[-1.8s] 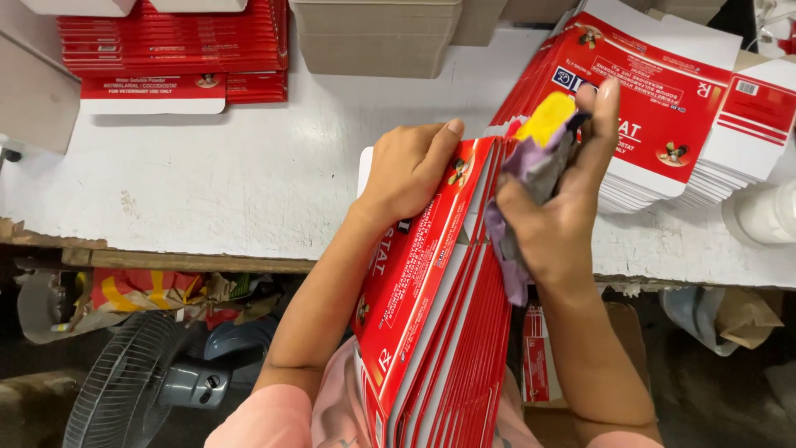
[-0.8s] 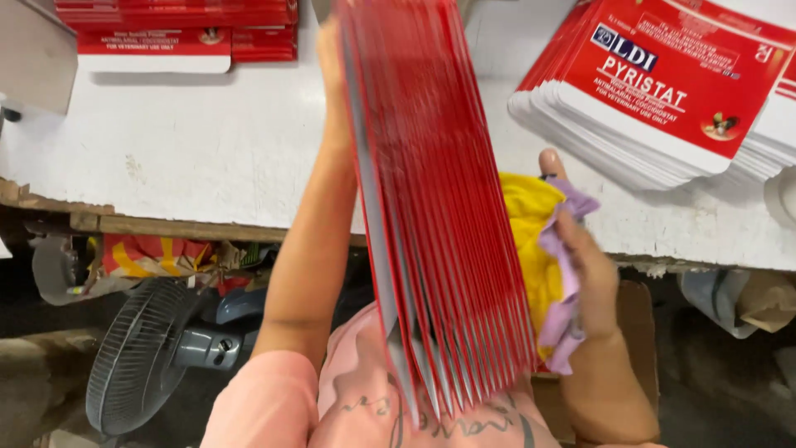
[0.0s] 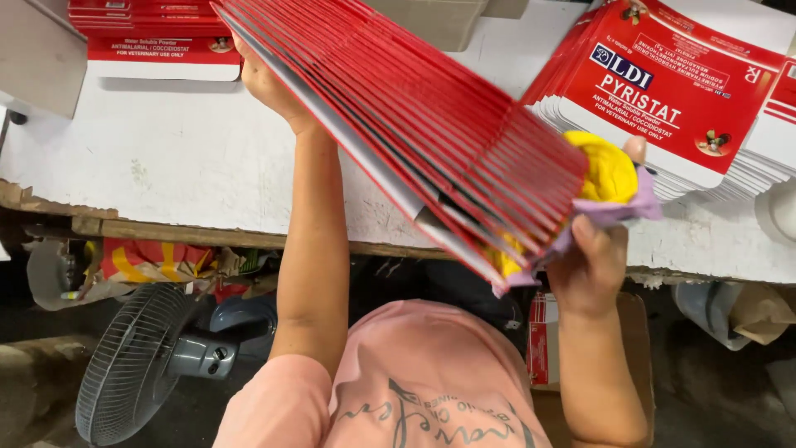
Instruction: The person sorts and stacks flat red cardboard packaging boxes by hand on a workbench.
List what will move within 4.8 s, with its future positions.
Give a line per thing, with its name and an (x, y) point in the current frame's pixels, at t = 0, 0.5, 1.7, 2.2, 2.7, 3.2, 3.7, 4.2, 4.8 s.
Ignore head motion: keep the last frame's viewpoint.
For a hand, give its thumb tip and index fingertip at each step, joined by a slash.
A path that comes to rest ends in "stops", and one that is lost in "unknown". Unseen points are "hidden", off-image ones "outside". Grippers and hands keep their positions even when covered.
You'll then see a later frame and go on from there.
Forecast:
bundle of folded red cartons: (410, 124) (398, 119) (444, 149) (435, 124) (436, 183) (434, 143) (433, 126) stops
yellow and purple cloth: (597, 193) (568, 186) (634, 166) (634, 152) (640, 221) (658, 225) (587, 178) (615, 171) (600, 190)
left hand: (238, 40)/(281, 26) (231, 77)/(243, 54) (283, 193)/(296, 62) (318, 202)/(337, 39) (407, 196)/(417, 139) (416, 170)/(415, 108) (420, 173)/(417, 94) (416, 164)/(415, 92) (422, 155)/(414, 91)
right hand: (581, 225)/(586, 164) (524, 276)/(546, 139) (576, 219)/(665, 88) (555, 207)/(655, 71) (594, 233)/(684, 132) (623, 207)/(721, 160) (576, 171)/(619, 94) (604, 165)/(633, 92) (595, 185)/(600, 127)

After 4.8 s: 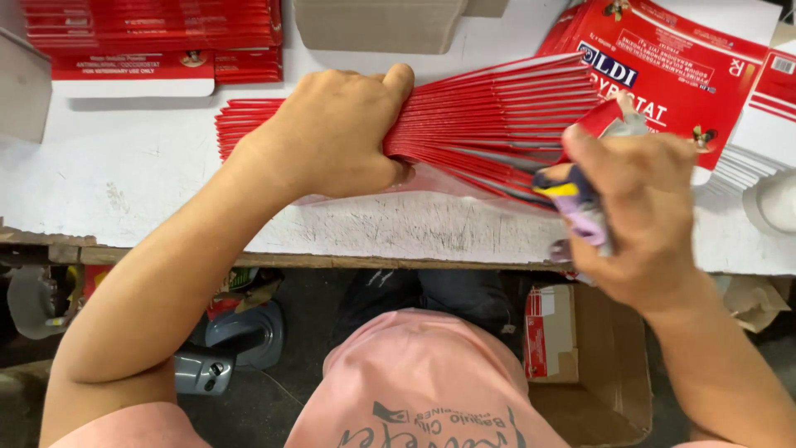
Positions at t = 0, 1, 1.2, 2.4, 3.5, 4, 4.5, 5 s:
bundle of folded red cartons: (408, 131) (414, 127) (403, 144) (380, 178) (384, 207) (382, 220) (228, 240) (190, 263)
left hand: (400, 166)/(388, 99) (400, 179)/(384, 98) (389, 188)/(377, 120) (328, 180)/(304, 123) (319, 211)/(249, 177) (309, 208)/(277, 172) (141, 267)/(116, 243) (101, 301)/(89, 287)
right hand: (576, 192)/(580, 136) (788, 236)/outside (684, 236)/outside (466, 158)/(469, 52) (453, 205)/(527, 138) (469, 206)/(528, 143) (303, 144)/(334, 31) outside

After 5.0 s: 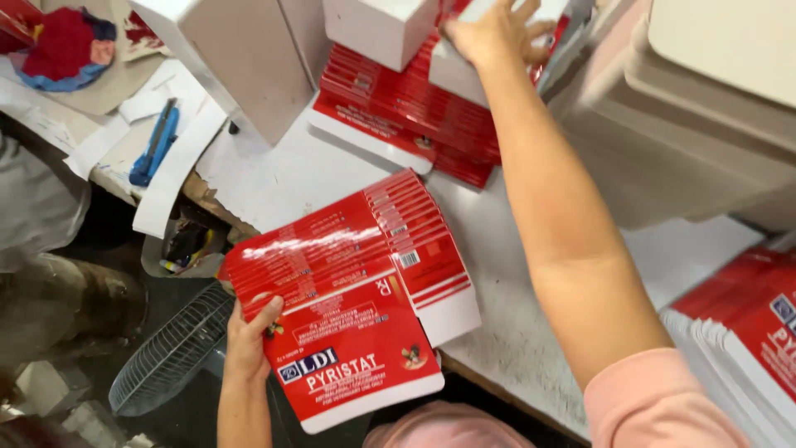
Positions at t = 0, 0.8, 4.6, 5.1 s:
bundle of folded red cartons: (348, 299) (297, 337) (486, 274) (483, 279)
plain white block: (491, 52) (501, 170) hidden hidden
white block with red tape: (379, 25) (379, 25) (419, 10) outside
left hand: (277, 299)/(267, 278) (201, 373)/(183, 334) (466, 3)/outside unknown
right hand: (444, 28)/outside (472, 235)/(537, 143) (574, 293)/(592, 263) (576, 295)/(591, 267)

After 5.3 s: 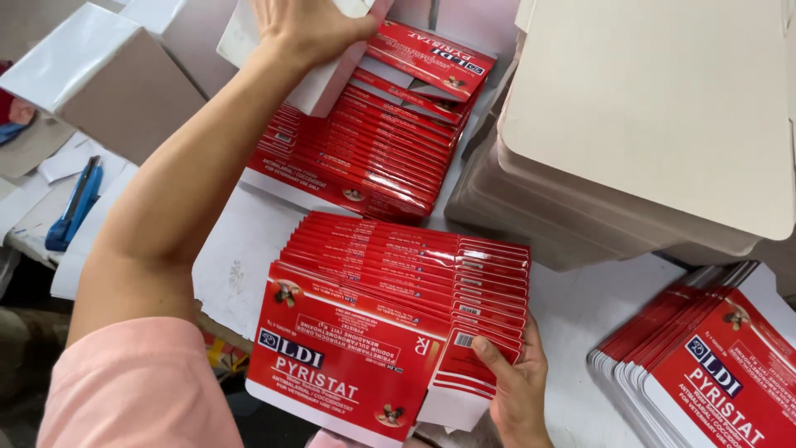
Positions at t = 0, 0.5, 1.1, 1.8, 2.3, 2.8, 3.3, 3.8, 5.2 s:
bundle of folded red cartons: (392, 324) (395, 330) (453, 315) (255, 128) (350, 80) (360, 92) (358, 103) (371, 106) (347, 141)
plain white block: hidden hidden hidden (442, 337) (442, 337) (442, 337) (442, 337) (453, 331) (440, 50)
white block with red tape: (305, 44) (201, 207) (175, 300) (229, 283) (229, 283) (229, 283) (229, 283) (229, 283) (183, 300)
left hand: (371, 25)/(339, 3) (225, 229)/(146, 139) (213, 299)/(179, 245) (30, 68)/(35, 67) unknown
right hand: (479, 337)/(500, 301) (482, 381)/(515, 329) (577, 435)/(667, 342) (385, 100)/(410, 68) (443, 67)/(503, 52) (411, 80)/(434, 29) (405, 98)/(425, 50) (423, 389)/(462, 289) (393, 68)/(447, 15)

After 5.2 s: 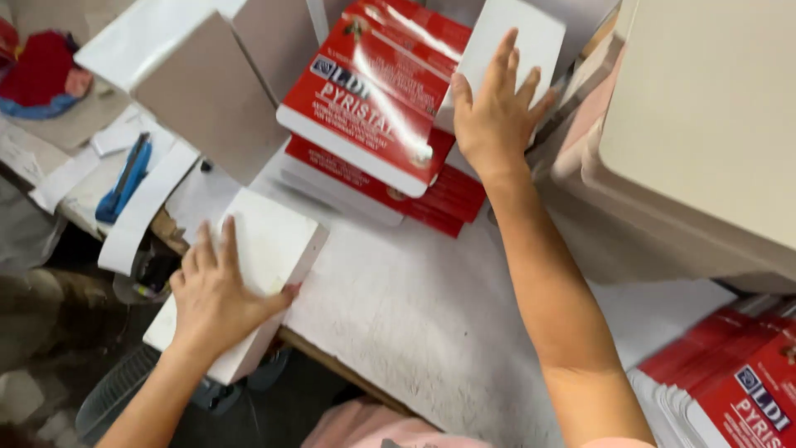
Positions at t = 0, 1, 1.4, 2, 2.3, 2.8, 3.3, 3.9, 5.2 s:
plain white block: (507, 68) (503, 91) (494, 125) stops
white block with red tape: (243, 280) (395, 58) (398, 71) (402, 91) stops
single flat red carton: (759, 398) (759, 398) (759, 398) outside outside outside outside (500, 438) outside
left hand: (296, 304)/(233, 221) (454, 50)/outside unknown
right hand: (459, 82)/(519, 36) (448, 117)/(504, 68) (471, 301)/(493, 234) outside outside outside outside outside outside

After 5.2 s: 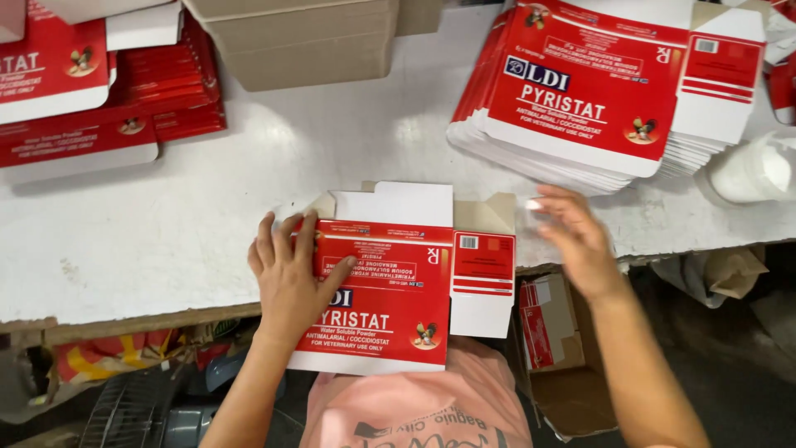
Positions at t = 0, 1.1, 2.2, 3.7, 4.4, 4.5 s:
single flat red carton: (386, 284) (361, 299) (347, 313) (355, 300) (319, 261) (315, 271)
left hand: (352, 260)/(309, 214) (361, 266)/(315, 224) (304, 242)/(303, 233) (373, 266)/(318, 198) (315, 373)/(328, 339) (335, 352)/(344, 331)
right hand: (553, 221)/(542, 204) (411, 224)/(392, 198) (409, 211)/(410, 168) (462, 219)/(482, 164) (462, 218)/(447, 174) (447, 220)/(443, 176)

